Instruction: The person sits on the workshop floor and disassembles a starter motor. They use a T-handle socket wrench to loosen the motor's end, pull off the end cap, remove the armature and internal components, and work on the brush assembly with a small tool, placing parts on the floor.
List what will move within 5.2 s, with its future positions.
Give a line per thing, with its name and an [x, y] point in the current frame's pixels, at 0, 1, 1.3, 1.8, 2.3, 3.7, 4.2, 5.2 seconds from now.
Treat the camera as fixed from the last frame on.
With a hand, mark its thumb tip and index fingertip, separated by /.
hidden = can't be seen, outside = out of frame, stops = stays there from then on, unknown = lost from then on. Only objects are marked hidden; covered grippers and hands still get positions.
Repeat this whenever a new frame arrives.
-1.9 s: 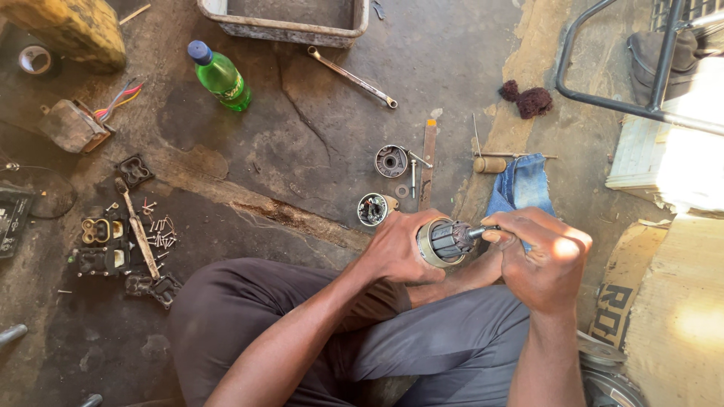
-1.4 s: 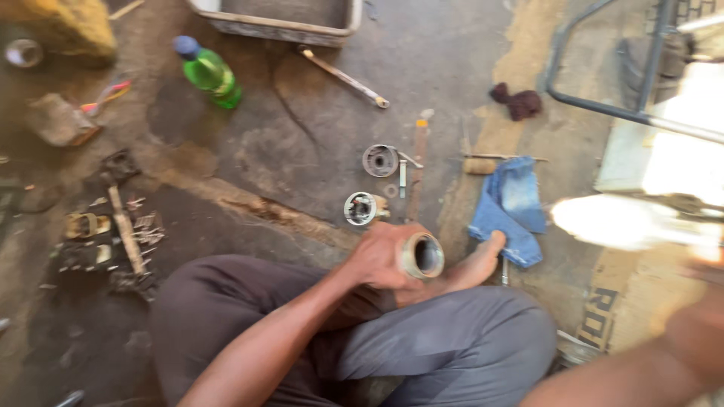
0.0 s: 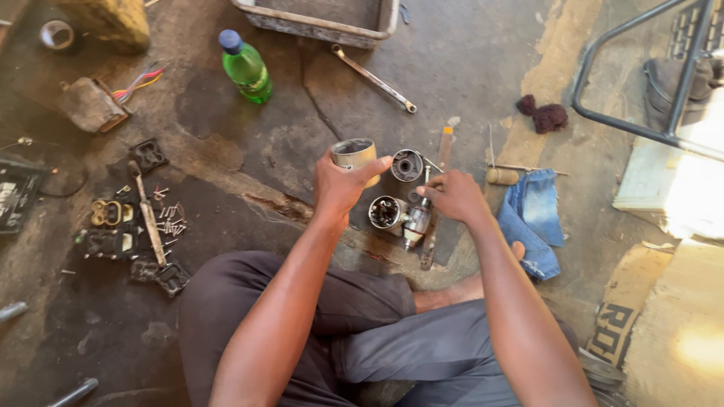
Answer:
hollow cylindrical motor housing: [355, 159] [371, 170] stops
motor end cap with brush assembly: [386, 213] [386, 213] [386, 213] [389, 216] [420, 230] [435, 241] [434, 239] [436, 232]
blue denim rag: [532, 220] [537, 222] [544, 239] [545, 257] [536, 252] [540, 246] stops
left hand: [388, 162]/[364, 153] [406, 193]/[361, 132] [382, 188]/[378, 155] [386, 244]/[392, 202] [430, 267]/[428, 220] [432, 268]/[443, 220] [434, 267]/[445, 219] [441, 266]/[445, 210]
right hand: [420, 192]/[427, 188] [507, 241]/[517, 221] [538, 220]/[543, 214] [538, 227]/[564, 218] [536, 244]/[552, 243] [447, 260]/[445, 245] [450, 259]/[449, 247] [464, 237]/[469, 233]

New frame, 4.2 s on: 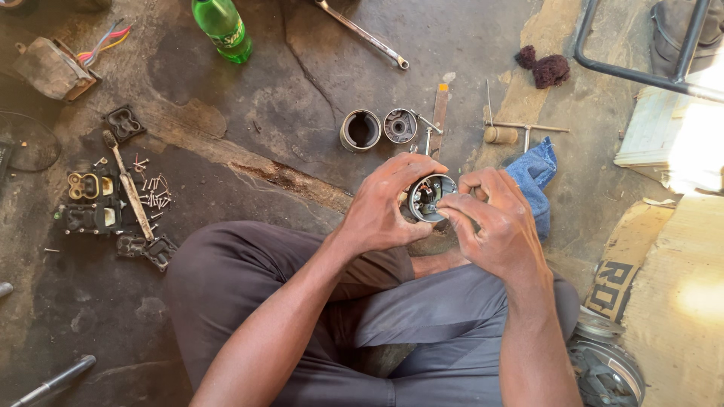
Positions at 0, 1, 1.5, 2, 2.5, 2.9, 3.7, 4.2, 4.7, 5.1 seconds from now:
motor end cap with brush assembly: [430, 198] [433, 190] [436, 188] [434, 187] [436, 189] [438, 193] [443, 188] [443, 190] [438, 190] [431, 177]
blue denim rag: [532, 181] [532, 181] [532, 181] [532, 181] [532, 181] [532, 181] [532, 181] [526, 195] [568, 188] [568, 188]
left hand: [430, 223]/[440, 170] [437, 221]/[440, 160] [437, 212]/[442, 161] [435, 213]/[440, 156] [436, 212]/[441, 159] [440, 207]/[447, 165] [447, 215]/[449, 159] [447, 218]/[452, 161] [438, 213]/[443, 163] [435, 203]/[436, 152]
right hand: [446, 214]/[445, 201] [462, 190]/[467, 185] [440, 201]/[476, 167] [462, 188]/[500, 163] [448, 200]/[463, 176] [439, 194]/[444, 182] [526, 171]/[544, 150] [524, 200]/[543, 198] [507, 187]/[517, 163] [490, 152]/[489, 130]

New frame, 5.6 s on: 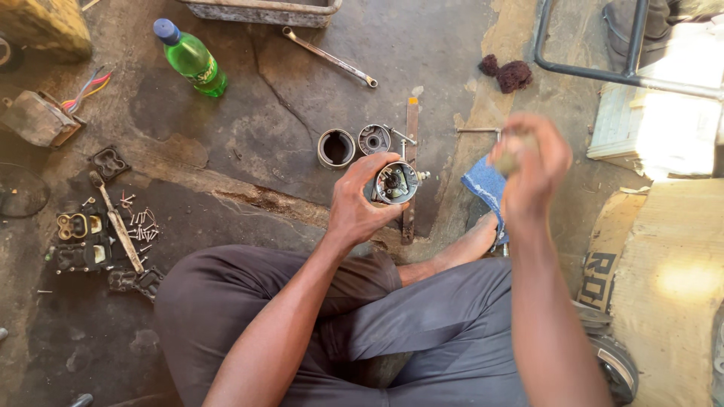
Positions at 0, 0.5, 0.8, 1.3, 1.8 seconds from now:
thin pick tool with wooden handle: [511, 156] [457, 215] [458, 212] [457, 205] [458, 216]
right hand: [512, 150]/[506, 128] [444, 207]/[444, 199] [443, 207]/[442, 198] [439, 206]/[434, 200] [448, 199]/[441, 195]

